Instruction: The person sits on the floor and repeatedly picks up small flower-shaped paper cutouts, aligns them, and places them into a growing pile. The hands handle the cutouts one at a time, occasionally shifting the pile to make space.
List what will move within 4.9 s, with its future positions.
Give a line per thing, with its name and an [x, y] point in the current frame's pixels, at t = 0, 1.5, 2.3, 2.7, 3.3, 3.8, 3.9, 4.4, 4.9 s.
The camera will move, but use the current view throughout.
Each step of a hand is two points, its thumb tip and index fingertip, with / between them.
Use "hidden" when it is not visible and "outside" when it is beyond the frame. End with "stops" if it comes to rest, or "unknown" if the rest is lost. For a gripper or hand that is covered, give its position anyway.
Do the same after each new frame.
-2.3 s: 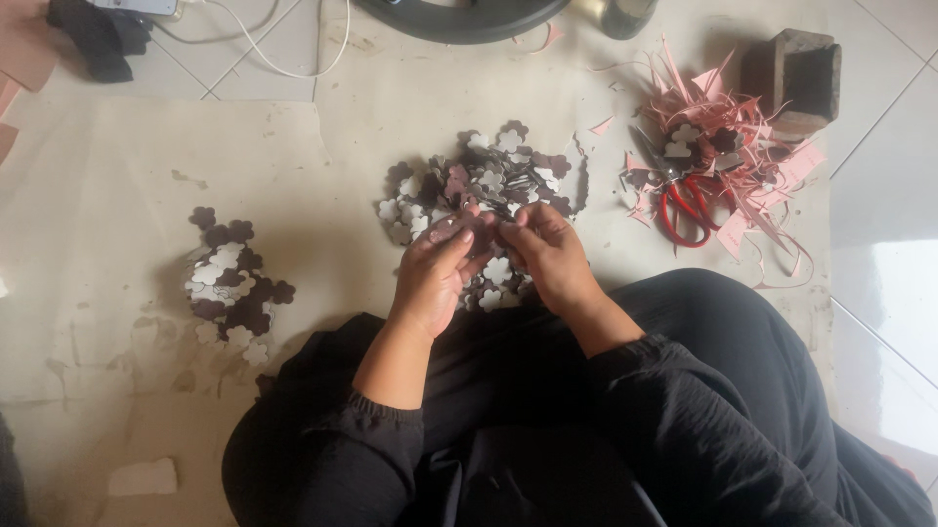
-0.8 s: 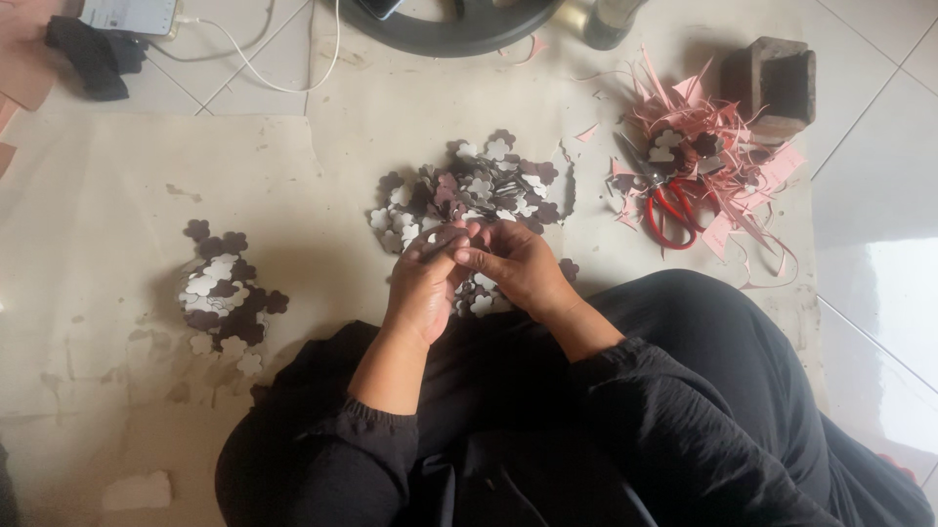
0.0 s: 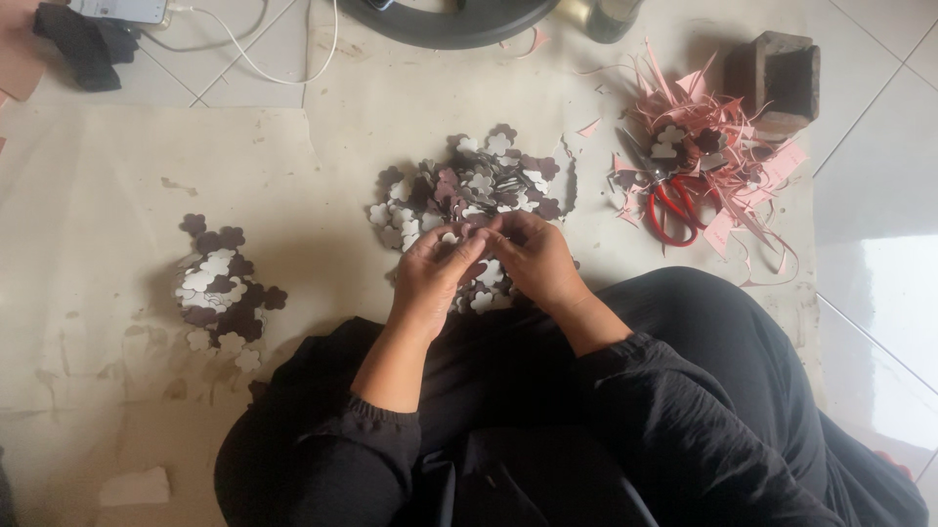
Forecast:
small stack of paper flower cutouts: [472, 231] [459, 243] [478, 234] [478, 241] [412, 228] [355, 217] [291, 231] [199, 269] hidden
dark brown flower cutout: hidden hidden hidden hidden hidden hidden hidden [141, 284] [120, 279]
left hand: [462, 241]/[473, 228] [439, 231]/[466, 215] [447, 231]/[462, 226] [467, 251]/[459, 210] [468, 230]/[497, 217] [334, 200]/[352, 204] [265, 200]/[275, 210] [197, 263]/[184, 262] [388, 282]/[352, 256]
right hand: [482, 234]/[487, 234] [482, 234]/[470, 227] [496, 225]/[491, 229] [499, 234]/[493, 239] [469, 268]/[473, 248] [486, 301]/[485, 251] [526, 277]/[524, 240] [533, 224]/[535, 214] [476, 244]/[475, 212]

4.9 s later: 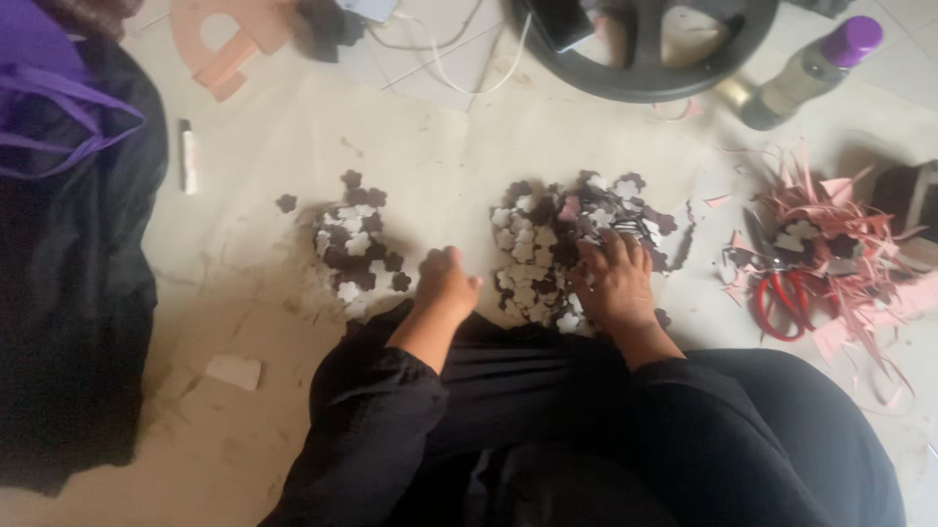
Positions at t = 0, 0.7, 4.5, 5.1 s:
left hand: [481, 280]/[457, 248] [350, 310]/[335, 301] [430, 495]/[434, 468] [562, 280]/[548, 244]
right hand: [572, 272]/[581, 244] [555, 307]/[559, 281] [630, 270]/[637, 264] [569, 271]/[574, 258]

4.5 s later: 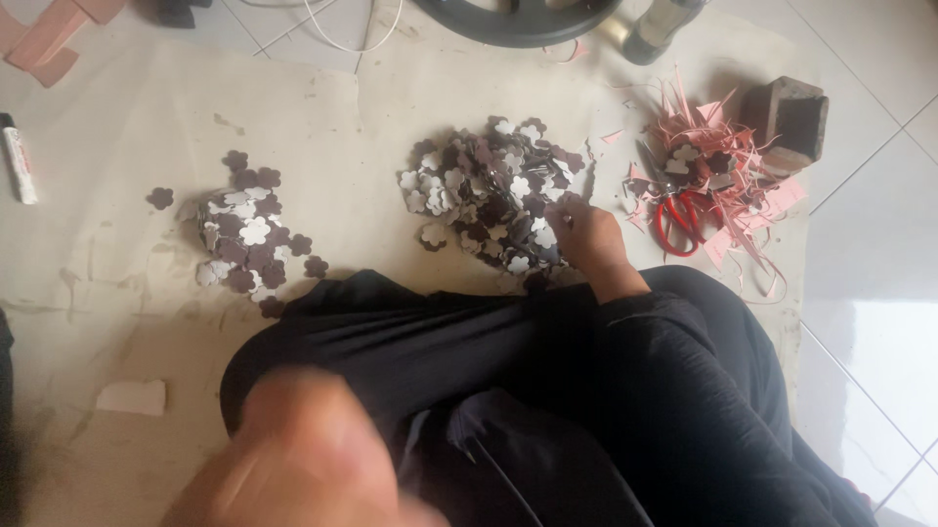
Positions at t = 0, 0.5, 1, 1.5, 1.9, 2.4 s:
small stack of paper flower cutouts: hidden [480, 222] [529, 226] [504, 217] [473, 210] [506, 204]
left hand: [320, 446]/[294, 405] [482, 236]/[463, 203] [523, 229]/[519, 231] [500, 223]/[497, 228] [466, 195]/[471, 200] [497, 211]/[503, 210]
right hand: [545, 217]/[551, 210] [487, 226]/[490, 213] [549, 209]/[529, 228] [522, 203]/[516, 219] [513, 255]/[524, 243] [524, 222]/[525, 210]

